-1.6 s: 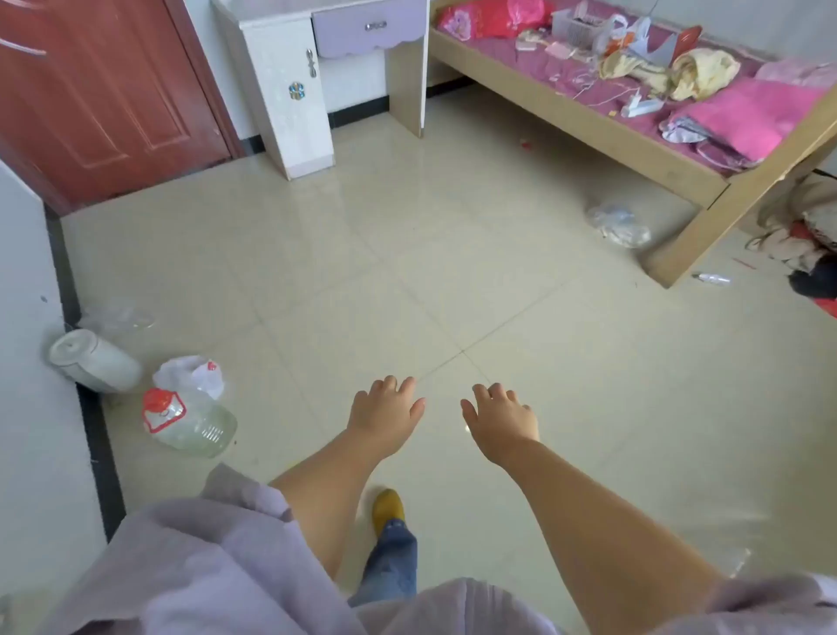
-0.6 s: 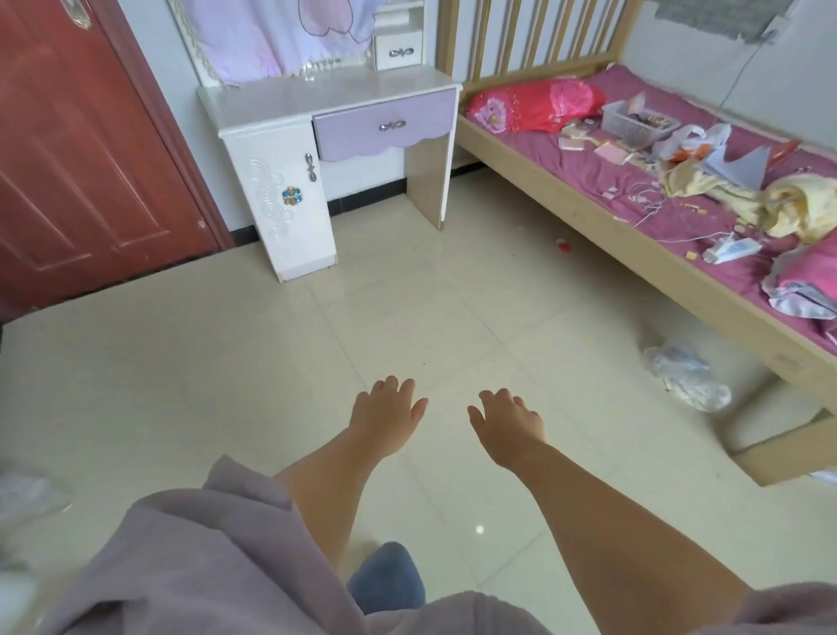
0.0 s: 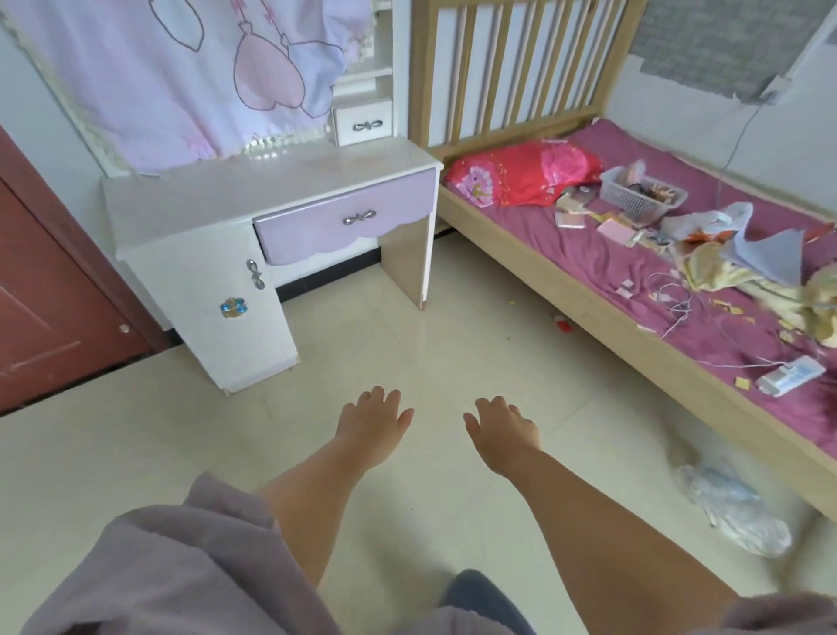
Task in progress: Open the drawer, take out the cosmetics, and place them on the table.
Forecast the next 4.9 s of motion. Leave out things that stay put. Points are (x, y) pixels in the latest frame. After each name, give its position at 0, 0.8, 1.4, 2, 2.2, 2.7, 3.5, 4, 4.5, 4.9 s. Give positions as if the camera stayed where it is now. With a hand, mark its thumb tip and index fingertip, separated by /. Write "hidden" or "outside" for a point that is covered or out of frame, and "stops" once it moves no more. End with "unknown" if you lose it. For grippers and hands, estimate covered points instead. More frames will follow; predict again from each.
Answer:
wooden drawer with lilac front: (351, 217) (351, 217) (355, 213) (367, 223) (370, 228) (369, 228) (372, 242) (372, 213) stops
gold mascara tube: hidden hidden hidden (389, 177) (389, 177) (389, 177) (389, 177) (389, 177) (398, 188) (382, 143)
slim peach and brown makeup tube: hidden hidden hidden (393, 175) (393, 175) (393, 175) (393, 175) (393, 175) (401, 186) (393, 139)
left hand: (406, 407)/(394, 393) (351, 225)/(342, 228) (350, 220)/(353, 226) (364, 240)/(365, 239) (369, 245)/(370, 245) (369, 246)/(371, 241) (377, 256)/(379, 260) (388, 210)/(386, 210) (392, 212)/(388, 208) (374, 161)/(371, 156)
right hand: (469, 410)/(478, 407) (394, 212)/(400, 219) (371, 213)/(369, 219) (389, 230)/(386, 233) (394, 236)/(390, 239) (396, 240)/(392, 239) (398, 248)/(395, 253) (404, 207)/(396, 211) (398, 211)/(393, 211) (389, 156)/(387, 153)

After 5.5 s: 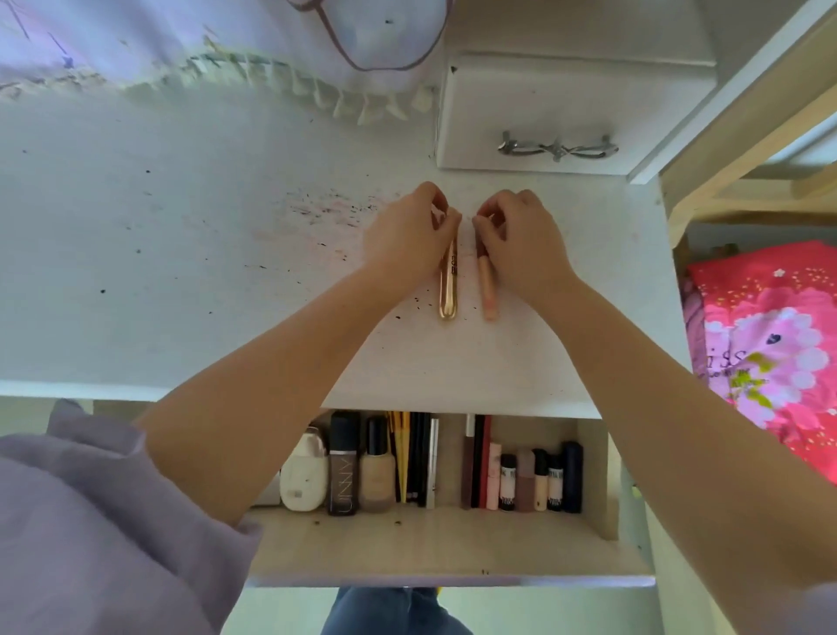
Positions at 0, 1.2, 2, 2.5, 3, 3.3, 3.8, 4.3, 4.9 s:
slim peach and brown makeup tube: (487, 278) (472, 268) stops
silver makeup pen: (432, 461) (432, 452) (423, 260) (438, 263) stops
maroon pen with silver cap: (467, 462) (469, 456) (505, 271) (492, 280) stops
long black eyebrow pencil: (424, 458) (424, 458) (424, 458) (424, 458) (427, 454) (430, 444) (429, 450) (400, 494) (394, 287)
black eyeliner pen: (476, 462) (476, 462) (476, 462) (476, 462) (476, 462) (479, 463) (493, 488) (512, 452) (521, 274)
left hand: (451, 203)/(440, 203) (431, 444)/(435, 413) (426, 214)/(430, 197) (420, 242)/(418, 211) (429, 450)/(436, 408) (440, 412)/(424, 378) (430, 426)/(428, 402) (380, 445)/(385, 441) (401, 231)/(401, 251)
right hand: (482, 211)/(483, 210) (474, 423)/(473, 398) (508, 203)/(497, 205) (524, 238)/(516, 227) (488, 440)/(480, 405) (482, 429)/(479, 399) (500, 460)/(500, 439) (527, 409)/(528, 389) (525, 218)/(522, 215)

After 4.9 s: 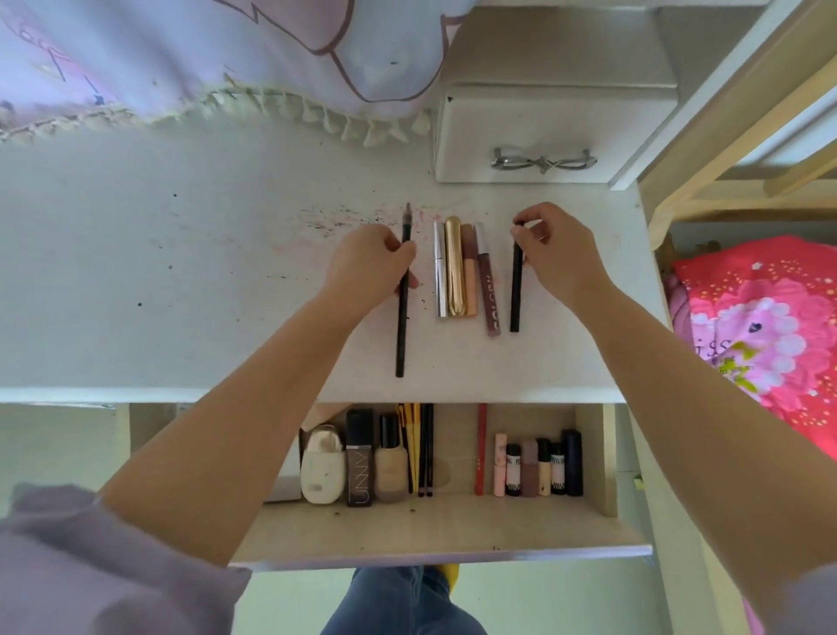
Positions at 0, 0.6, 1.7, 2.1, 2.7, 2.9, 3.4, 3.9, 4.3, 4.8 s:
long black eyebrow pencil: (403, 291) (426, 288) stops
short black makeup pencil: (430, 450) (430, 450) (415, 330) (415, 275) stops
red makeup pen: (481, 449) (481, 449) (563, 330) (531, 281) (521, 284) stops
short black makeup pencil: (422, 450) (422, 450) (422, 450) (422, 450) (422, 450) (424, 447) (445, 436) (387, 290) (409, 288) (409, 288)
pale pink lip tube: (500, 463) (500, 463) (500, 463) (500, 463) (500, 463) (498, 457) (487, 467) (559, 300) (531, 292) (531, 292)
left hand: (408, 240)/(407, 258) (430, 435)/(428, 442) (421, 332)/(419, 321) (416, 263)/(405, 265) (429, 468)/(432, 455) (430, 426)/(421, 404) (449, 432)/(442, 429) (390, 246)/(383, 258) (393, 284)/(391, 300) (419, 425)/(409, 403)
right hand: (518, 224)/(515, 221) (502, 437)/(499, 439) (560, 307)/(562, 309) (528, 256)/(539, 258) (509, 451)/(510, 441) (504, 436)/(509, 427) (483, 444)/(480, 435) (566, 253)/(563, 252) (584, 297)/(571, 291) (513, 446)/(514, 450)

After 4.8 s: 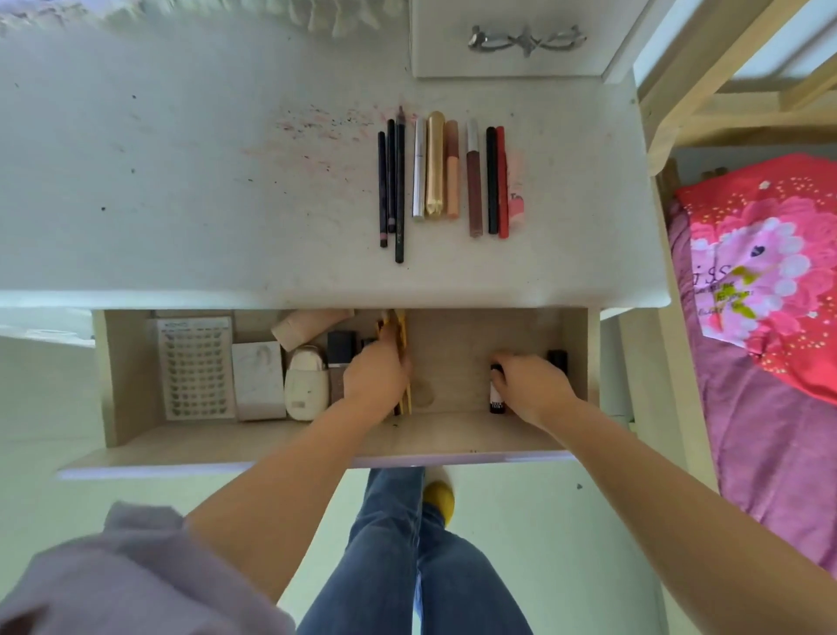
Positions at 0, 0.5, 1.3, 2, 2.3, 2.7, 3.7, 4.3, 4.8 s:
large yellow makeup brush: (405, 357) (422, 359) (341, 161) (362, 178) stops
white lip balm with black ends: (497, 389) (480, 389) (556, 174) (519, 177) stops
yellow brush with brown bristles: (388, 323) (388, 323) (388, 323) (388, 323) (396, 369) (406, 366) (352, 181) stops
frosted mauve lip gloss: (513, 385) (513, 385) (513, 385) (513, 385) (513, 385) (498, 374) (552, 168) (542, 168) (542, 168)
small black brush with gold ferrule: (379, 347) (379, 347) (379, 347) (379, 347) (379, 347) (379, 347) (379, 347) (379, 347) (405, 368)
left hand: (401, 344)/(393, 324) (427, 361)/(423, 365) (344, 149)/(341, 148) (400, 365)/(407, 354) (390, 327)/(384, 331) (407, 319)/(406, 332) (345, 116)/(340, 137) (381, 366)/(383, 357) (400, 329)/(396, 324)
right hand: (496, 364)/(499, 370) (483, 380)/(480, 359) (560, 141)/(560, 136) (522, 365)/(512, 359) (516, 361)/(516, 356) (495, 372)/(495, 358) (550, 132)/(555, 129) (519, 364)/(525, 352) (506, 369)/(511, 356)

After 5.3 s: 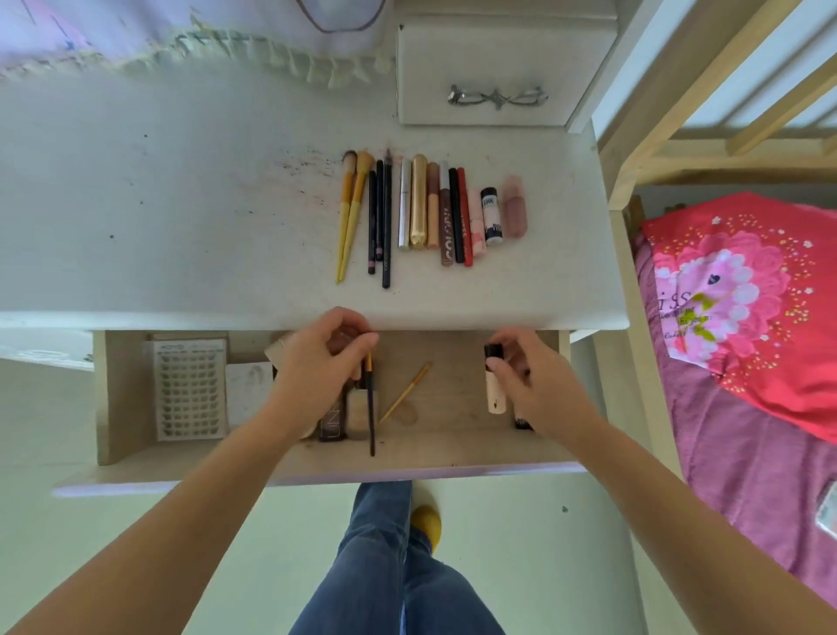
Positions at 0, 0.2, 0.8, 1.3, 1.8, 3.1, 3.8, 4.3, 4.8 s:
small black brush with gold ferrule: (370, 399) (302, 268) (327, 225) stops
small beige concealer with black cap: (496, 378) (548, 238) (534, 215) stops
thin yellow makeup brush: (404, 394) (404, 394) (404, 394) (413, 386) (411, 374) (312, 230) stops
white lip balm with black ends: (521, 416) (521, 416) (521, 416) (518, 394) (498, 407) (549, 219) stops
beige foundation bottle with black cap: (362, 397) (362, 397) (362, 397) (362, 397) hidden (362, 398) (401, 397) (348, 91) (359, 107)
navy lipstick tube: (531, 387) (531, 387) (531, 387) (531, 387) (531, 387) (535, 388) (512, 368) (570, 219) (567, 222)
left hand: (373, 337)/(373, 334) (291, 185)/(290, 189) (310, 168)/(304, 168) (403, 393)/(399, 384) (414, 381)/(409, 378) (378, 398)/(354, 372) (409, 409)/(400, 397) (370, 115)/(358, 82) (369, 129)/(350, 96)
right hand: (489, 357)/(488, 343) (550, 213)/(554, 199) (562, 202)/(555, 196) (530, 407)/(517, 386) (489, 395)/(489, 384) (527, 398)/(526, 374) (517, 339)/(516, 321) (576, 191)/(579, 183) (592, 195)/(593, 187)

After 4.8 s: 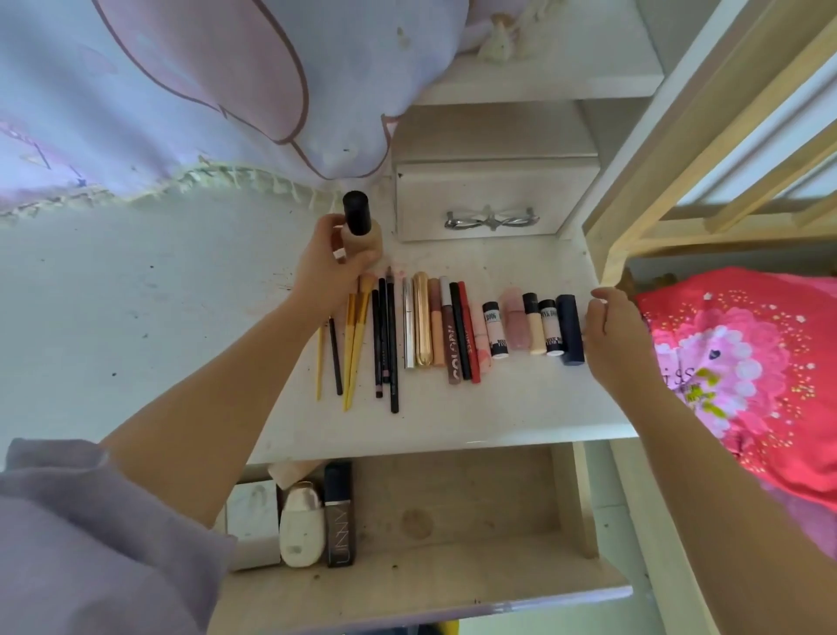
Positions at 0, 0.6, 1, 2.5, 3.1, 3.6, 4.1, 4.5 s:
dark square foundation bottle: (339, 513) (339, 513) (342, 511) (299, 234) stops
white oval bottle: (302, 525) (302, 525) (315, 516) (261, 228) stops
peach squeeze tube: (296, 471) (296, 471) (296, 471) (296, 471) (329, 497) (263, 317) (261, 316) (255, 321)
white rectangular makeup palette: (252, 525) (252, 525) (252, 525) (252, 525) (250, 528) (168, 393) (243, 371) (249, 371)
left hand: (371, 252)/(351, 220) (286, 511)/(288, 490) (321, 506)/(302, 482) (215, 550)/(244, 528) (257, 505)/(268, 487) (141, 370)/(152, 358) (211, 359)/(205, 320) (97, 464)/(116, 445)
right hand: (592, 303)/(591, 291) (354, 510)/(367, 488) (336, 489)/(364, 477) (306, 499)/(295, 464) (329, 510)/(339, 499) (270, 309)/(254, 289) (261, 301)/(250, 289) (193, 465)/(187, 460)

